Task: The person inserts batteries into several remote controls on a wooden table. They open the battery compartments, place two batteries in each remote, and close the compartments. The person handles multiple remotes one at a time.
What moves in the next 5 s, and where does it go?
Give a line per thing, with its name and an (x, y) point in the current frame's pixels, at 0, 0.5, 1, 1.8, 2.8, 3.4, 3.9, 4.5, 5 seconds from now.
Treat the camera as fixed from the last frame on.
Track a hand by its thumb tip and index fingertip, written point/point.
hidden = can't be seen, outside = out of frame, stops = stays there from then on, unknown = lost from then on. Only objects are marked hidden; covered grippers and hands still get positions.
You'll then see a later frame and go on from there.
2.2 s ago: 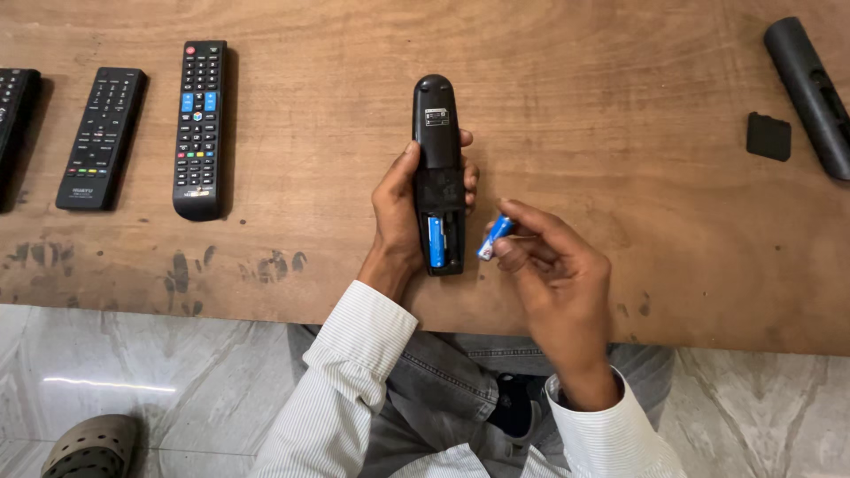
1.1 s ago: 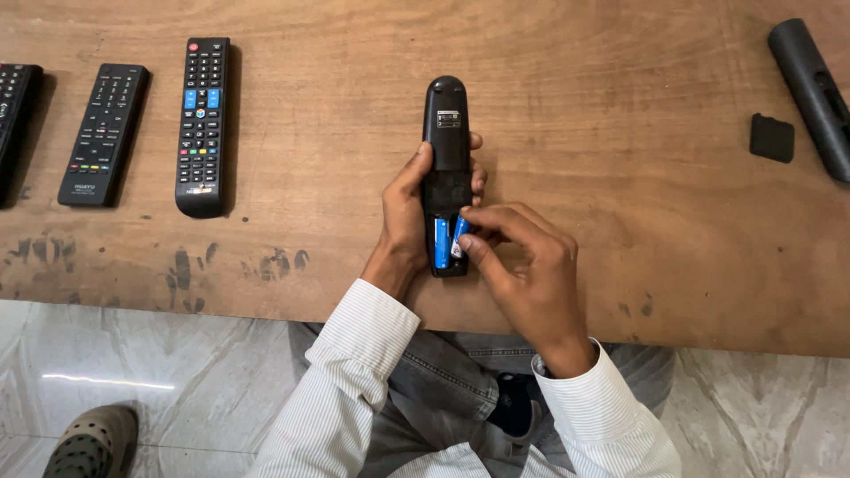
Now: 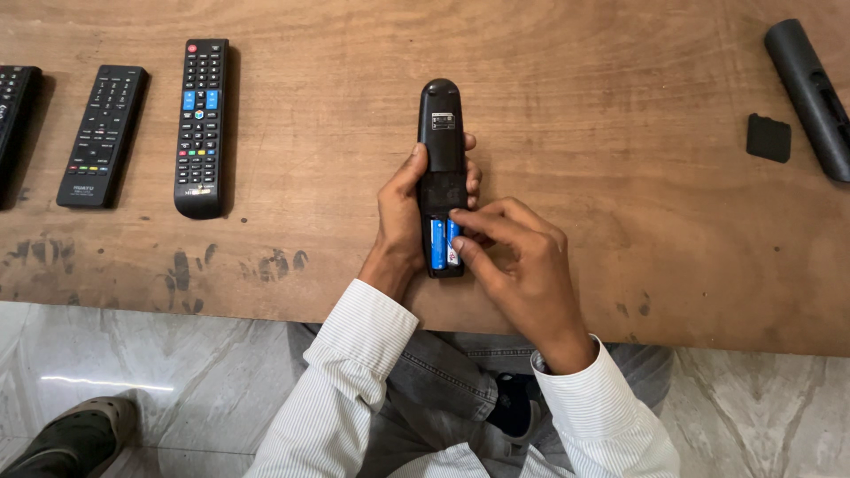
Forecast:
rounded black LG remote: (441, 178) (441, 178) (438, 178) (437, 175) (488, 179) (457, 170) (240, 117) (181, 108) (197, 109)
flat black Huayu remote: (102, 135) (102, 135) (102, 135) (102, 135) (102, 135) (102, 135) (102, 135) (102, 135) (89, 123)
black remote with blue buttons: (201, 127) (201, 127) (201, 127) (201, 127) (201, 127) (201, 127) (188, 123) (129, 109) (149, 107)
left hand: (415, 141)/(470, 141) (414, 140)/(470, 140) (410, 141)/(466, 140) (407, 138)/(464, 136) (473, 203)/(470, 119) (480, 191)/(438, 113) (270, 127)/(232, 105) (175, 101)/(165, 78) (90, 143)/(73, 124)
right hand: (457, 241)/(450, 211) (457, 241)/(452, 210) (452, 241)/(448, 210) (455, 248)/(447, 224) (496, 248)/(491, 192) (473, 251)/(477, 202) (473, 247)/(464, 219) stops

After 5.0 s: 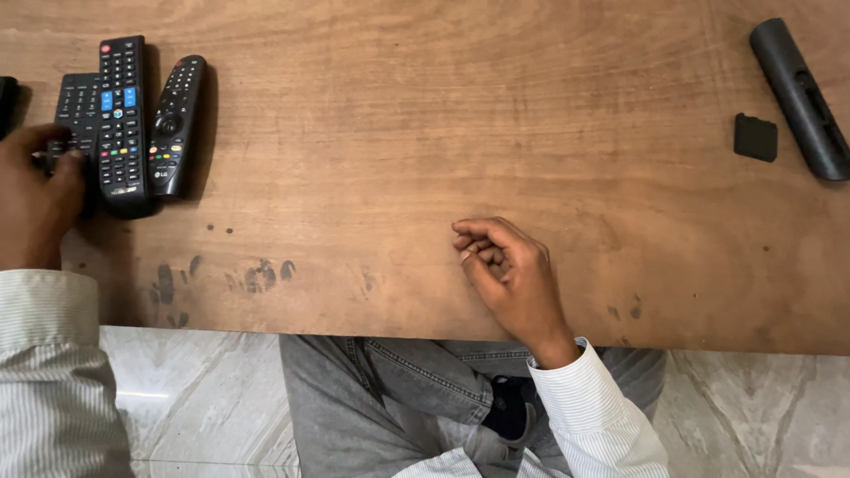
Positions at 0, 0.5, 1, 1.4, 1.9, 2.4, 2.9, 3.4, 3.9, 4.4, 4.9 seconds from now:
flat black Huayu remote: (77, 141) (44, 139) (403, 163) (496, 174) (503, 181) (493, 184) (478, 180) (480, 182) (461, 175) (467, 176) (469, 178)
slim blue battery: hidden hidden hidden hidden (477, 259) (473, 260) (471, 255) (472, 257) (463, 248) stops
slim black battery: hidden hidden hidden hidden (477, 269) (473, 270) (471, 266) (473, 266) (465, 259) (466, 259) (529, 242)
left hand: (76, 157)/(58, 138) (85, 158)/(30, 128) (406, 204)/(379, 171) (491, 211)/(471, 177) (470, 186)/(513, 156) (432, 164)/(507, 156) (427, 164)/(499, 155) (433, 168)/(497, 159) (419, 161)/(476, 151) (420, 161)/(489, 156) (420, 159)/(497, 159)
right hand: (468, 254)/(457, 228) (467, 255)/(459, 227) (467, 250)/(464, 215) (486, 245)/(499, 195) (501, 253)/(499, 224) (505, 254)/(501, 223) (484, 263)/(497, 218) (453, 272)/(486, 203) (447, 266)/(470, 233) (456, 261)/(467, 232) (546, 230)/(527, 209)

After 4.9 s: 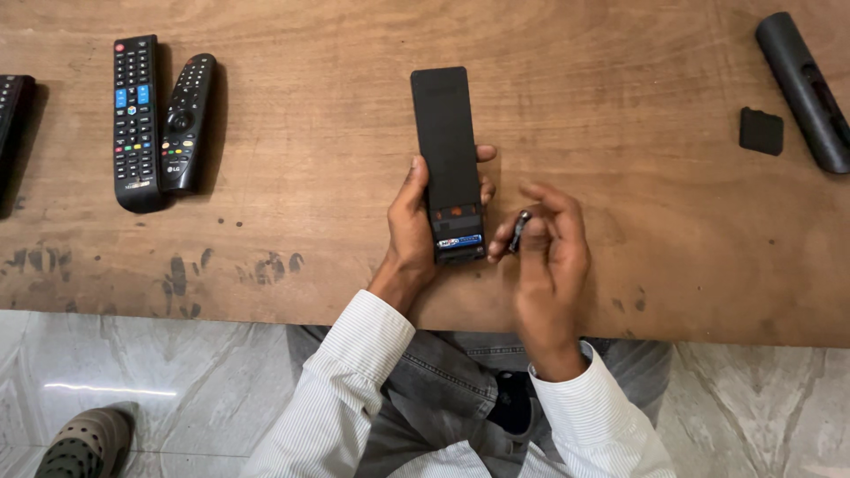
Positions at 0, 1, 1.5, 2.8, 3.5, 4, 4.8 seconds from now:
flat black Huayu remote: (448, 165) (447, 164) (448, 164) (436, 160) (439, 169) (472, 173) (461, 169)
slim blue battery: (460, 242) (462, 241) (463, 241) (512, 233) (514, 236) (511, 205) (517, 207)
slim black battery: (518, 232) (503, 260) (507, 253) hidden hidden hidden hidden
left hand: (411, 151)/(489, 151) (413, 153)/(485, 149) (414, 148)/(488, 146) (403, 151)/(465, 138) (420, 165)/(468, 164) (445, 180)/(469, 146) (462, 186)/(467, 139)
right hand: (533, 220)/(517, 199) (448, 251)/(487, 240) (444, 248)/(489, 237) (494, 237)/(508, 209) (506, 229)/(516, 202) (506, 207)/(503, 184) (512, 213)/(515, 189)

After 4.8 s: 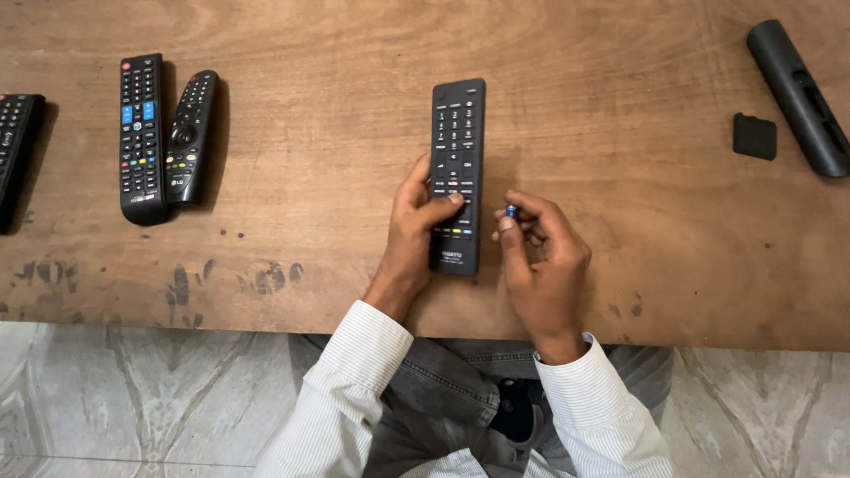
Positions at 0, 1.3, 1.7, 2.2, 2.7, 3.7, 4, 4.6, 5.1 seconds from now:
flat black Huayu remote: (456, 177) (435, 181) stops
slim blue battery: (511, 214) (498, 230) (496, 252) (534, 222) (502, 236) hidden hidden hidden hidden
left hand: (456, 193)/(461, 148) (421, 191)/(474, 138) (421, 192)/(476, 139) (422, 192)/(475, 138) (420, 189)/(475, 139) (418, 169)/(478, 142) stops
right hand: (507, 220)/(509, 196) (502, 234)/(531, 196) (491, 247)/(523, 223) (556, 218)/(553, 208) (515, 236)/(527, 217) (437, 280)/(435, 262) (433, 277)/(439, 263) stops

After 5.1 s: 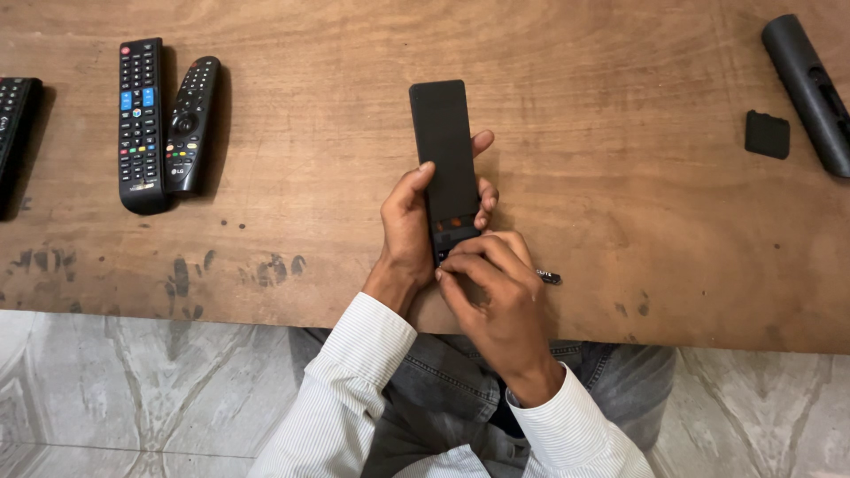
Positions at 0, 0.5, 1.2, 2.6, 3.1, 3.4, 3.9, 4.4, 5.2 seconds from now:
slim black battery: (545, 276) (545, 276) (545, 276) (535, 224) (533, 223) (512, 232) (470, 245) (455, 251) (450, 253)
left hand: (427, 163)/(487, 136) (428, 162)/(486, 137) (421, 162)/(481, 137) (422, 161)/(481, 135) (421, 161)/(480, 135) (419, 158)/(482, 136) (412, 151)/(484, 136) stops
right hand: (441, 272)/(446, 265) (443, 270)/(444, 259) (543, 272)/(535, 249) (554, 224)/(532, 216) (554, 228)/(541, 216) (532, 235)/(529, 215) (486, 249)/(493, 235) (470, 253)/(483, 241) (474, 255)/(479, 250)

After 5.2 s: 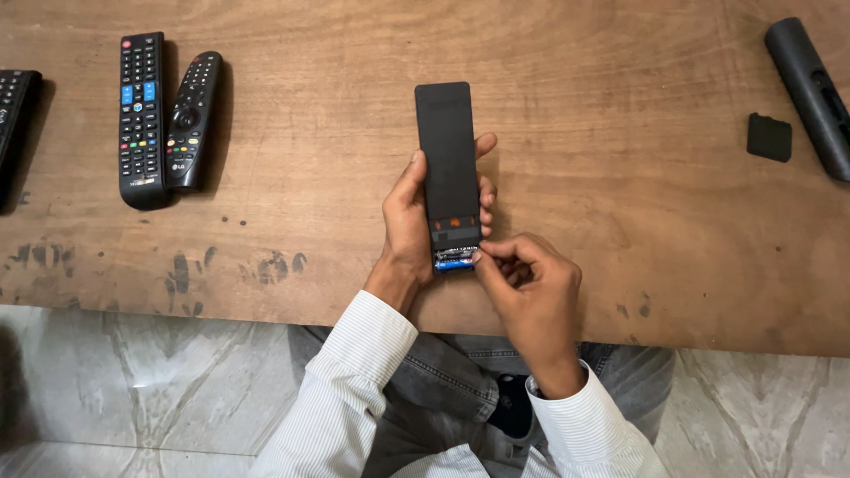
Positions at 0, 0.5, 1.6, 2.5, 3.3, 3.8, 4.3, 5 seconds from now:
rounded black LG remote: (190, 119) (190, 119) (190, 119) (190, 119) (190, 119) (190, 119) (207, 112) (449, 174)
flat black Huayu remote: (449, 177) (449, 175) (462, 171) (479, 180) (630, 150) (703, 125) stops
left hand: (414, 149)/(490, 138) (413, 148)/(488, 137) (453, 170)/(475, 135) (466, 194)/(463, 152) (469, 195)/(473, 163) (448, 182)/(451, 153) (250, 141)/(210, 110) (411, 170)/(457, 180)
right hand: (478, 254)/(483, 250) (476, 253)/(478, 253) (442, 269)/(477, 227) (461, 259)/(506, 191) (607, 195)/(633, 153) (657, 175)/(676, 147) (499, 238)/(499, 220) (444, 269)/(482, 233)

